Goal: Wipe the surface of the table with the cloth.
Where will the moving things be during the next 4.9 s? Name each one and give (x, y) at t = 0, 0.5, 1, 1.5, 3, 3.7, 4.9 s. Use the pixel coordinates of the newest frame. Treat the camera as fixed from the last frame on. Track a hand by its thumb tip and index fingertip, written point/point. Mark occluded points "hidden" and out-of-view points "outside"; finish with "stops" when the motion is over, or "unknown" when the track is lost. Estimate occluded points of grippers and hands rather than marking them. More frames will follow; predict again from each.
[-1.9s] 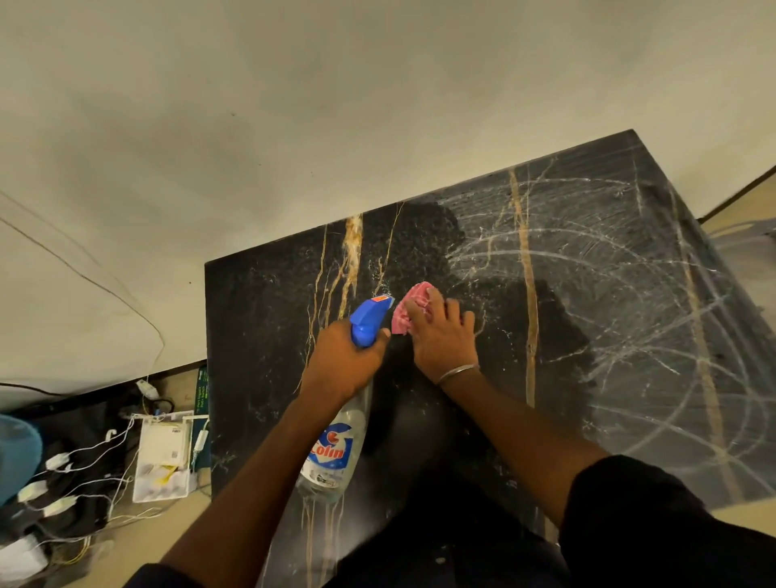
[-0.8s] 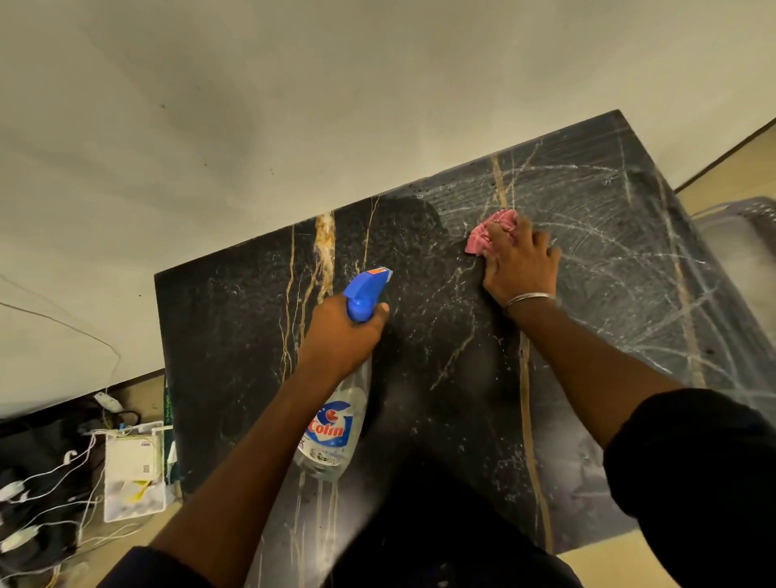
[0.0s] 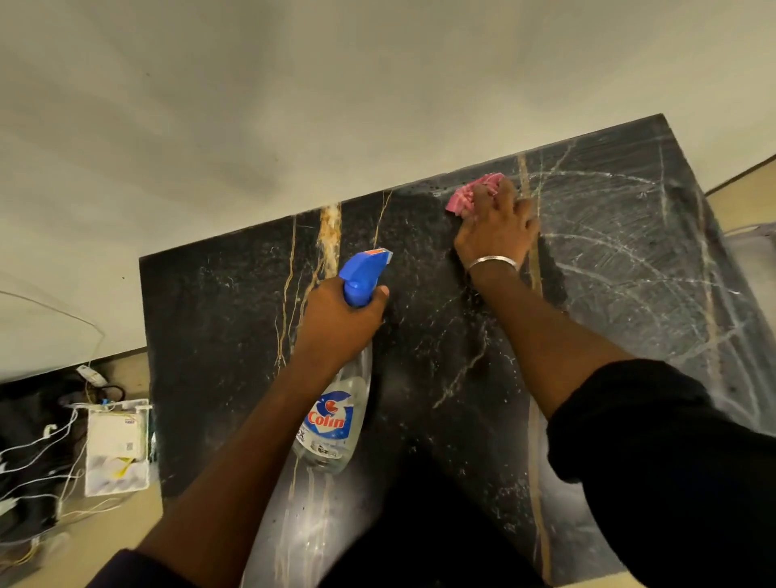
pink checked cloth: (475, 194) (423, 197) (506, 279) (528, 387) (511, 208) (502, 180) (524, 218)
clear spray bottle with blue nozzle: (342, 367) (337, 358) (362, 438) (388, 535) (455, 354) (465, 313) (471, 359)
left hand: (380, 287)/(370, 293) (372, 280)/(362, 284) (419, 340)/(402, 348) (462, 437)/(445, 442) (497, 269)/(487, 276) (506, 231)/(488, 246) (514, 261)/(497, 275)
right hand: (471, 222)/(480, 191) (441, 223)/(430, 190) (518, 268)/(491, 268) (556, 369)/(504, 367) (522, 233)/(511, 201) (519, 214)/(507, 176) (531, 250)/(533, 212)

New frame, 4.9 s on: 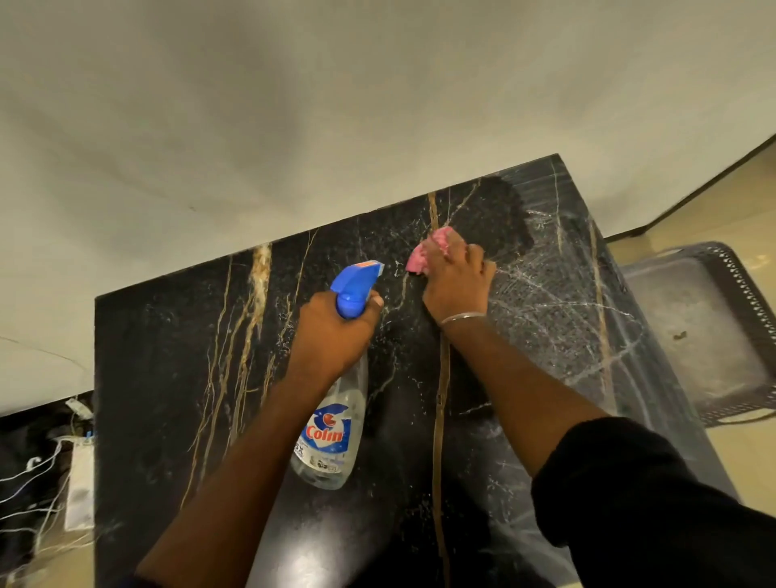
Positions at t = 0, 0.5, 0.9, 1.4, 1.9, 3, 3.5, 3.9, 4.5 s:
pink checked cloth: (429, 251) (484, 262) (407, 307) (489, 293) (435, 341) (466, 410) (497, 450) (408, 530) (426, 567)
clear spray bottle with blue nozzle: (338, 382) (356, 397) (353, 412) (352, 425) (333, 459) (320, 581) outside outside outside
left hand: (376, 293)/(367, 305) (396, 308)/(387, 314) (392, 322)/(381, 333) (390, 328)/(380, 346) (371, 359)/(363, 380) (368, 477)/(354, 494) (370, 529)/(357, 543) (370, 561)/(360, 567) outside
right hand: (437, 280)/(437, 246) (489, 292)/(490, 261) (406, 350)/(398, 314) (488, 323)/(492, 292) (448, 370)/(441, 336) (468, 444)/(470, 408) (499, 485)/(503, 449) (413, 573)/(411, 525) outside/(429, 565)

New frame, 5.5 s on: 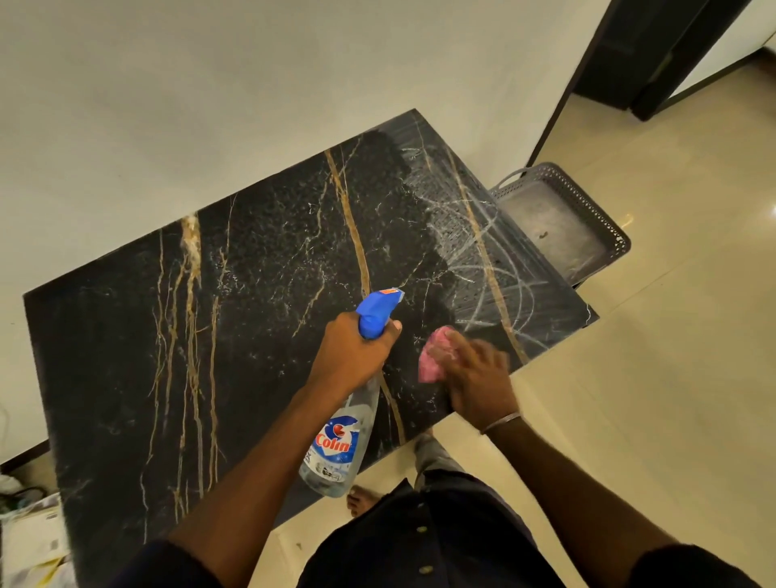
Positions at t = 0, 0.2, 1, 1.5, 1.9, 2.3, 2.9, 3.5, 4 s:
pink checked cloth: (436, 354) (477, 315) (464, 276) (439, 266) (380, 285) (434, 222) (383, 235) (358, 207) (336, 175)
clear spray bottle with blue nozzle: (350, 398) (345, 389) (349, 351) (352, 337) (333, 334) (334, 308) (333, 287) (324, 252) (314, 234)
left hand: (395, 321)/(384, 336) (389, 313)/(379, 325) (382, 277)/(374, 289) (380, 263)/(372, 275) (357, 261)/(352, 270) (355, 238)/(351, 249) (352, 224)/(348, 231) (344, 198)/(340, 201) (334, 184)/(330, 185)
right hand: (446, 383)/(437, 350) (477, 338)/(482, 313) (463, 302)/(467, 273) (451, 293)/(443, 266) (392, 308)/(383, 279) (443, 244)/(438, 220) (397, 253)/(383, 233) (372, 225)/(358, 205) (348, 195)/(339, 173)

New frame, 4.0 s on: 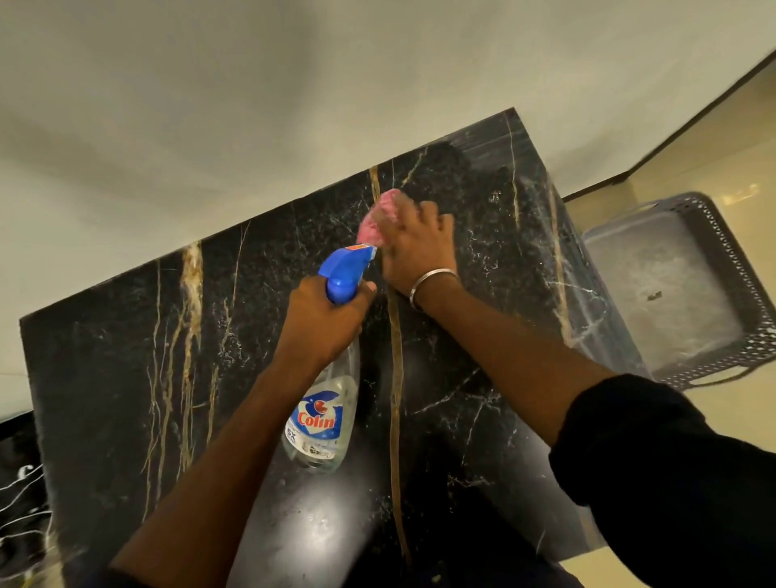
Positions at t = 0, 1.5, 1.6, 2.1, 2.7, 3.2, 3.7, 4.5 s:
pink checked cloth: (380, 217) (512, 126) (481, 143) (540, 172) (539, 241) (494, 328) (525, 334) (516, 401)
clear spray bottle with blue nozzle: (329, 366) (294, 400) (301, 410) (306, 447) (329, 502) (387, 553) (423, 579) (496, 555)
left hand: (368, 282)/(362, 283) (324, 310)/(317, 322) (334, 319)/(326, 334) (340, 342)/(331, 356) (362, 390)/(354, 400) (427, 449)/(413, 456) (464, 464)/(451, 474) (550, 446)/(530, 459)
right hand: (392, 250)/(385, 214) (521, 164)/(526, 127) (492, 179)/(487, 142) (550, 203)/(548, 171) (552, 278)/(541, 239) (515, 362)/(498, 324) (534, 374)/(532, 327) (528, 439)/(523, 393)

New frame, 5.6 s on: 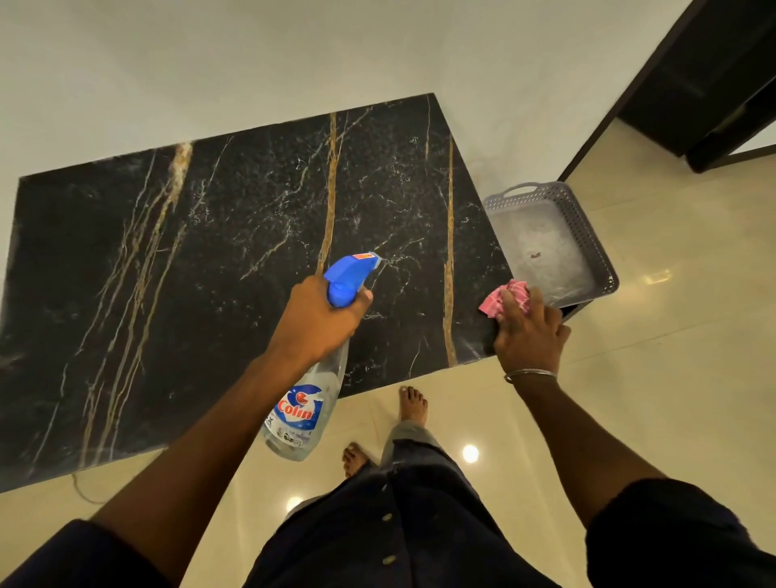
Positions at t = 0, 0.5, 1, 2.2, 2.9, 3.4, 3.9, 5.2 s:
pink checked cloth: (503, 299) (395, 365) (496, 365) (467, 223) (488, 279) (473, 257) (414, 113) (475, 258)
clear spray bottle with blue nozzle: (318, 363) (322, 384) (356, 427) (383, 296) (385, 226) (382, 216) (382, 184) (385, 238)
left hand: (365, 288)/(356, 293) (371, 307)/(362, 315) (437, 372)/(408, 379) (426, 235)/(417, 245) (416, 171)/(409, 184) (411, 164)/(405, 176) (406, 137)/(397, 149) (417, 182)/(411, 192)
right hand: (504, 329)/(510, 297) (398, 401)/(394, 358) (514, 356)/(476, 344) (475, 248)/(463, 222) (499, 306)/(482, 270) (479, 267)/(465, 254) (428, 129)/(412, 114) (486, 276)/(470, 252)

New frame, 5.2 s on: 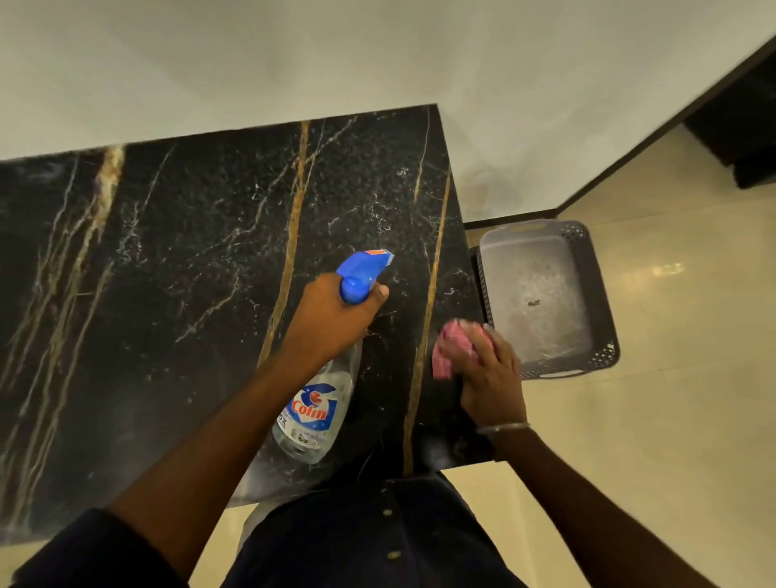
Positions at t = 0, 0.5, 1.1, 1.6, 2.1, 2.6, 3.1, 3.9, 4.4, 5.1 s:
pink checked cloth: (452, 348) (413, 143) (313, 136) (357, 125) (284, 128) (166, 157) (223, 138) outside (40, 170) (399, 114)
clear spray bottle with blue nozzle: (330, 363) (317, 280) (220, 257) (152, 233) (83, 236) (33, 242) outside outside outside (143, 196)
left hand: (381, 285)/(372, 296) (356, 208)/(345, 211) (258, 182)/(248, 179) (194, 156)/(188, 175) (118, 158)/(112, 169) (64, 167)/(62, 182) outside outside outside (176, 125)/(170, 143)
right hand: (461, 373)/(448, 340) (427, 173)/(414, 140) (310, 163)/(305, 131) (369, 158)/(364, 120) (285, 161)/(290, 129) (185, 180)/(164, 149) (227, 170)/(242, 140) outside (61, 197)/(37, 162) (404, 142)/(412, 119)

